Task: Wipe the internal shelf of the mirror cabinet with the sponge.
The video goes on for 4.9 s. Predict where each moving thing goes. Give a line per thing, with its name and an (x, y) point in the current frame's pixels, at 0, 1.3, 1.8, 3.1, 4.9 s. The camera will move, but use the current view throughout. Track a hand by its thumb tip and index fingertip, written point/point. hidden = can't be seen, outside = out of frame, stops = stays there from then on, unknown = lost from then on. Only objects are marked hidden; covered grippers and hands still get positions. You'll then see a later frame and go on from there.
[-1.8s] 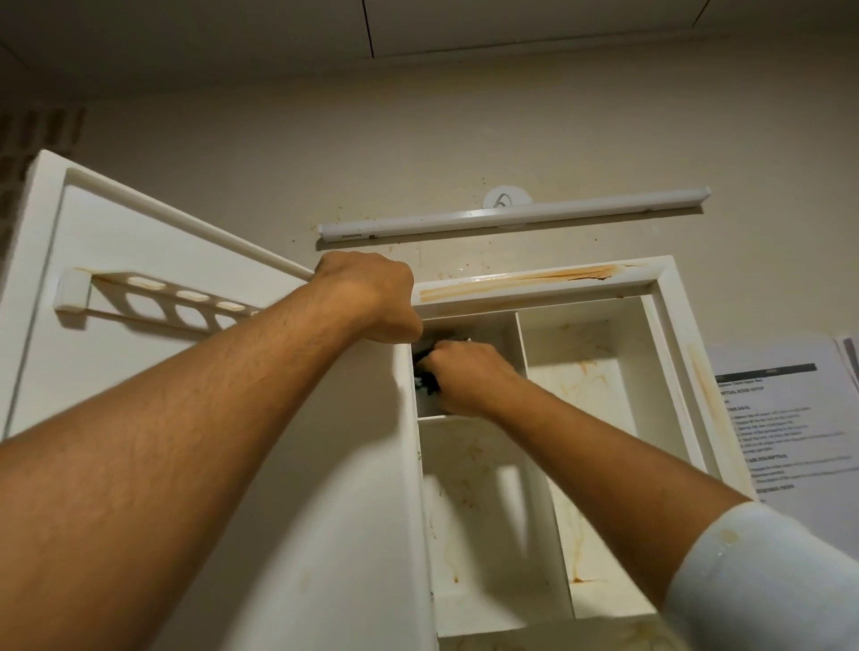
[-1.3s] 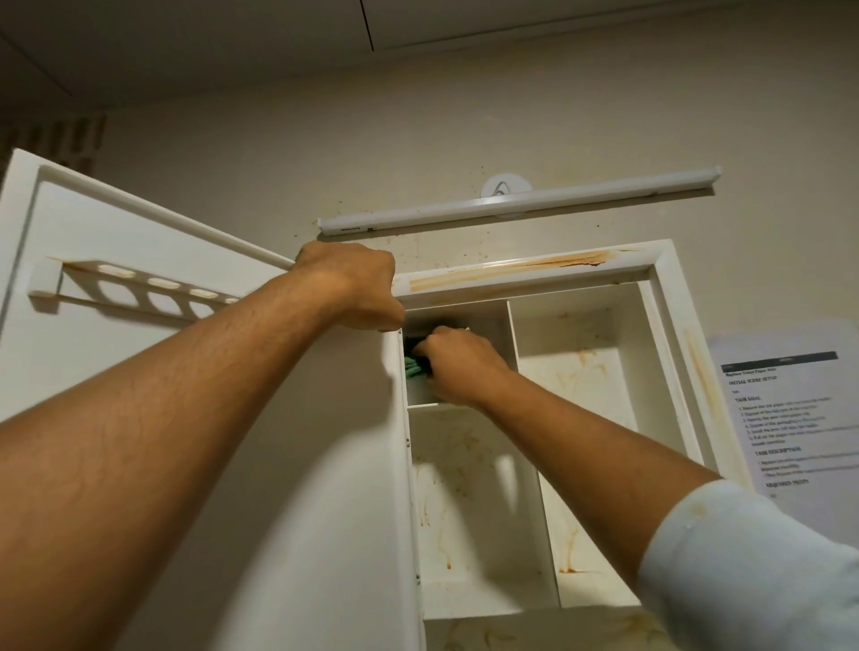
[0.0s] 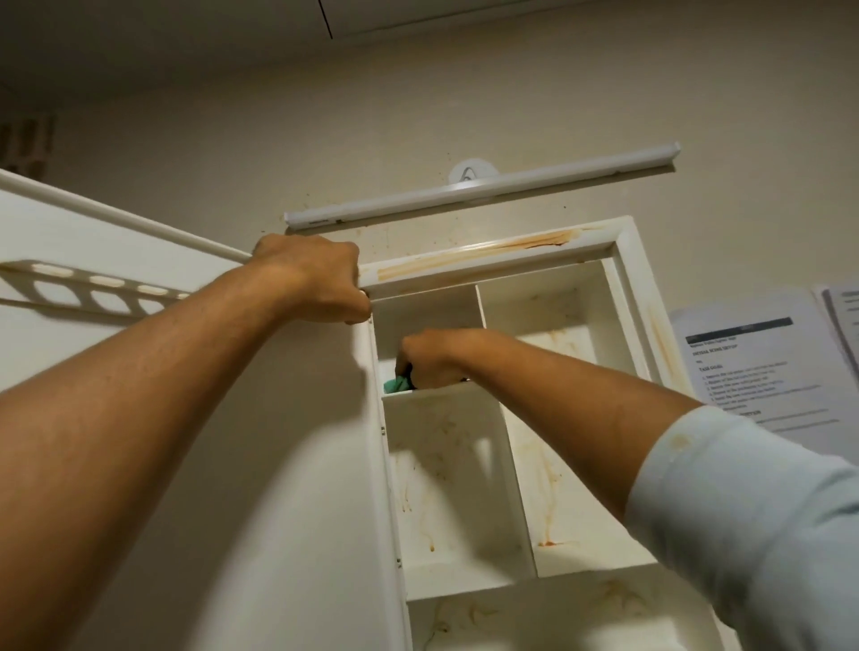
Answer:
green sponge: (400, 384) (446, 368) (441, 365) (390, 374) (482, 368)
right hand: (424, 375)/(416, 382) (446, 360)/(442, 361) (433, 373)/(427, 361) (405, 369)/(401, 376) (485, 353)/(487, 349)

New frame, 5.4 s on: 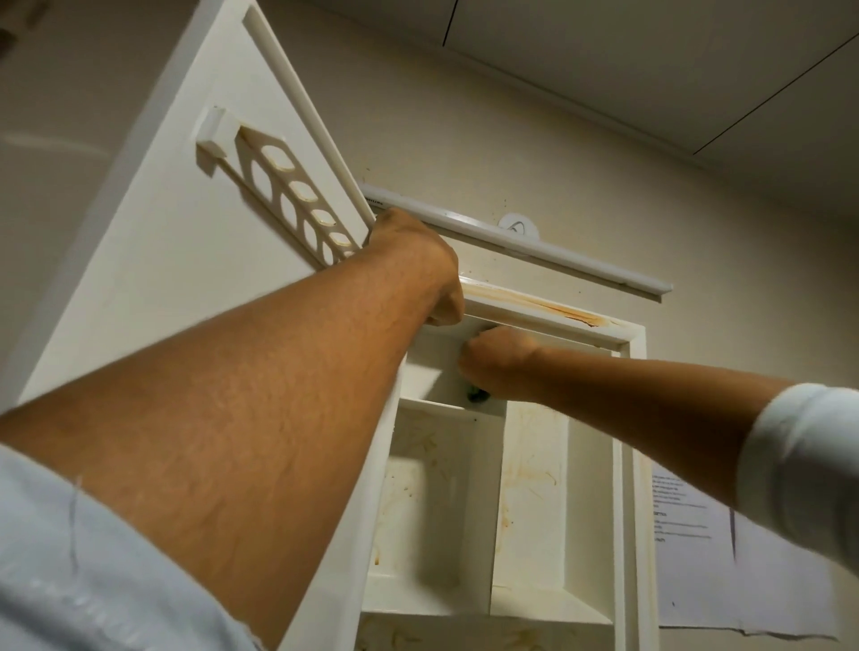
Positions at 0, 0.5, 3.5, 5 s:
green sponge: hidden hidden (417, 334) (406, 354)

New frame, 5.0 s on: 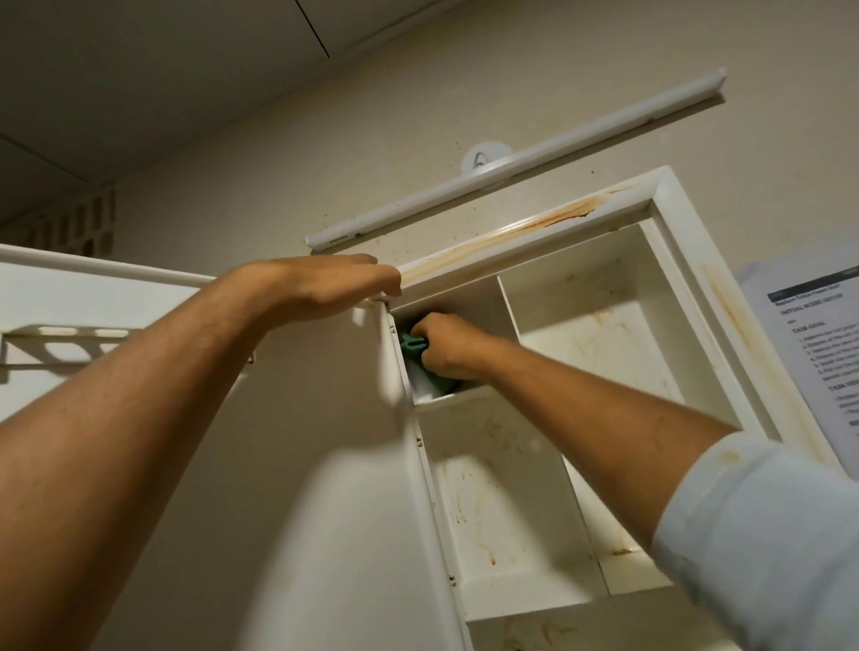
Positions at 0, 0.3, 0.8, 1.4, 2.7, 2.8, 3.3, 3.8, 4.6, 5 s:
green sponge: (421, 358) (439, 368) (431, 373) (434, 331) (427, 382) (419, 380) (420, 380) (463, 377) (426, 377) (446, 381)
left hand: (401, 281)/(393, 290) (407, 280)/(395, 290) (394, 285)/(385, 294) (390, 294)/(376, 293) (397, 287)/(384, 277) (397, 289)/(380, 271) (398, 295)/(380, 276) (400, 295)/(381, 293) stops
right hand: (432, 357)/(414, 350) (437, 344)/(432, 343) (425, 358)/(418, 355) (451, 327)/(444, 328) (430, 385)/(430, 384) (422, 394)/(426, 390) (418, 391)/(419, 387) (471, 364)/(473, 366) (442, 379)/(434, 379) (457, 364)/(448, 376)

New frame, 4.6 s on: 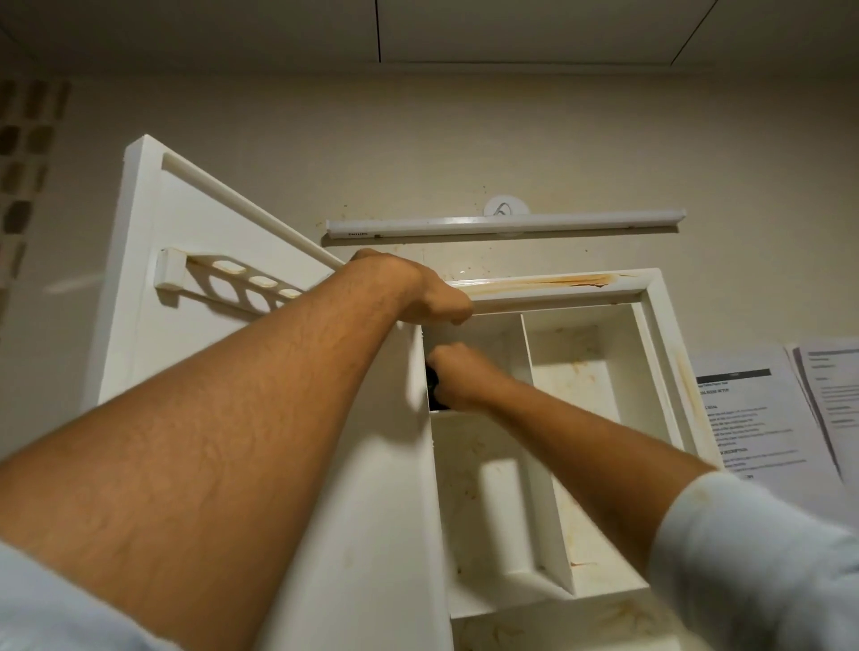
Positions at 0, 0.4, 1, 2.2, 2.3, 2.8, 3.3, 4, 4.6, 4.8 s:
green sponge: (434, 387) (451, 394) (487, 392) (499, 397) (500, 397) (567, 400) (613, 339) (536, 351) (575, 338) (573, 339)
left hand: (457, 315)/(425, 306) (458, 314)/(426, 302) (456, 312)/(418, 299) (456, 320)/(416, 308) (456, 322)/(414, 310) (454, 312)/(423, 304) (523, 335)/(511, 362) (522, 361)/(519, 337) (527, 364)/(522, 336) (528, 364)/(524, 335)
right hand: (448, 391)/(443, 390) (468, 381)/(452, 390) (491, 383)/(470, 394) (511, 417)/(503, 387) (510, 417)/(505, 381) (569, 389)/(571, 356) (612, 352)/(614, 329) (553, 374)/(544, 350) (582, 363)/(586, 339) (578, 353)/(583, 330)

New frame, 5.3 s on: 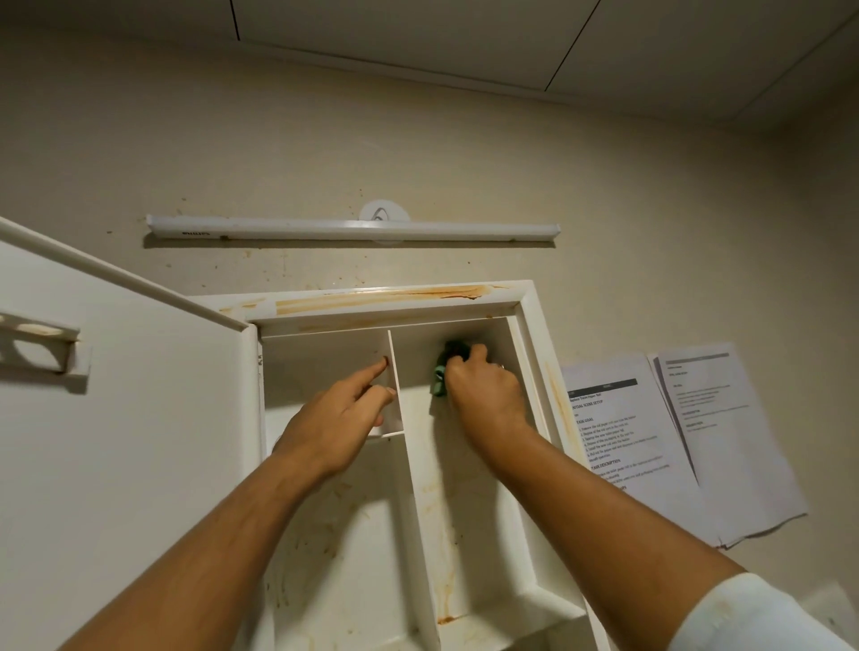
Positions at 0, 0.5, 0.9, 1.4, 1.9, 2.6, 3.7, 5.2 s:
green sponge: (448, 368) (449, 351) (475, 470) (425, 417) (409, 391) (424, 431) (455, 423) (447, 615)
left hand: (388, 385)/(392, 352) (387, 386)/(390, 352) (395, 385)/(392, 355) (393, 374)/(397, 363) (394, 383)/(392, 352) (416, 408)/(402, 355) (417, 423)/(383, 362) (418, 426)/(389, 360)
right hand: (469, 387)/(465, 363) (463, 367)/(459, 362) (486, 482)/(479, 464) (430, 454)/(421, 418) (421, 414)/(406, 389) (442, 464)/(422, 445) (485, 425)/(469, 405) (467, 630)/(455, 633)

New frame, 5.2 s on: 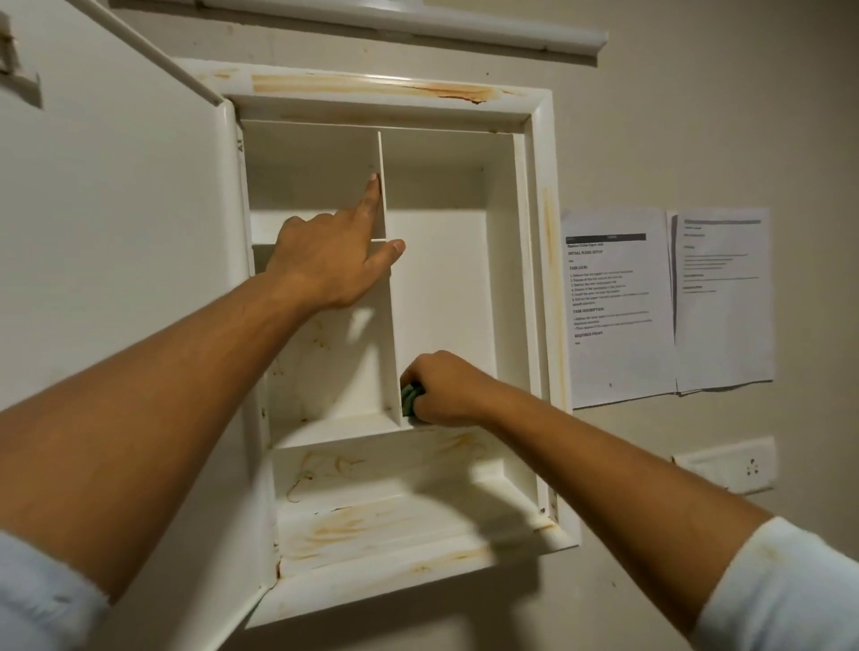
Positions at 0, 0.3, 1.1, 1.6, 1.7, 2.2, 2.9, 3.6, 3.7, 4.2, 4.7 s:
green sponge: (413, 399) (421, 394) (431, 394) (418, 400) (412, 401) (428, 411) (407, 402) (423, 421) (451, 384) (412, 384) (402, 227)
left hand: (401, 238)/(378, 168) (399, 238)/(377, 168) (402, 240)/(381, 169) (402, 243)/(382, 171) (402, 241)/(381, 169) (403, 242)/(382, 171) (403, 241)/(382, 169) (401, 228)/(384, 174) (403, 227)/(385, 174) (408, 207)/(384, 178) (379, 160)/(397, 175)
right hand: (428, 410)/(418, 411) (435, 399)/(431, 403) (445, 382)/(447, 386) (427, 407)/(424, 411) (419, 413)/(414, 413) (450, 407)/(441, 412) (419, 417)/(412, 425) (453, 430)/(416, 430) (461, 372)/(432, 373) (410, 365)/(401, 373) (406, 202)/(385, 201)

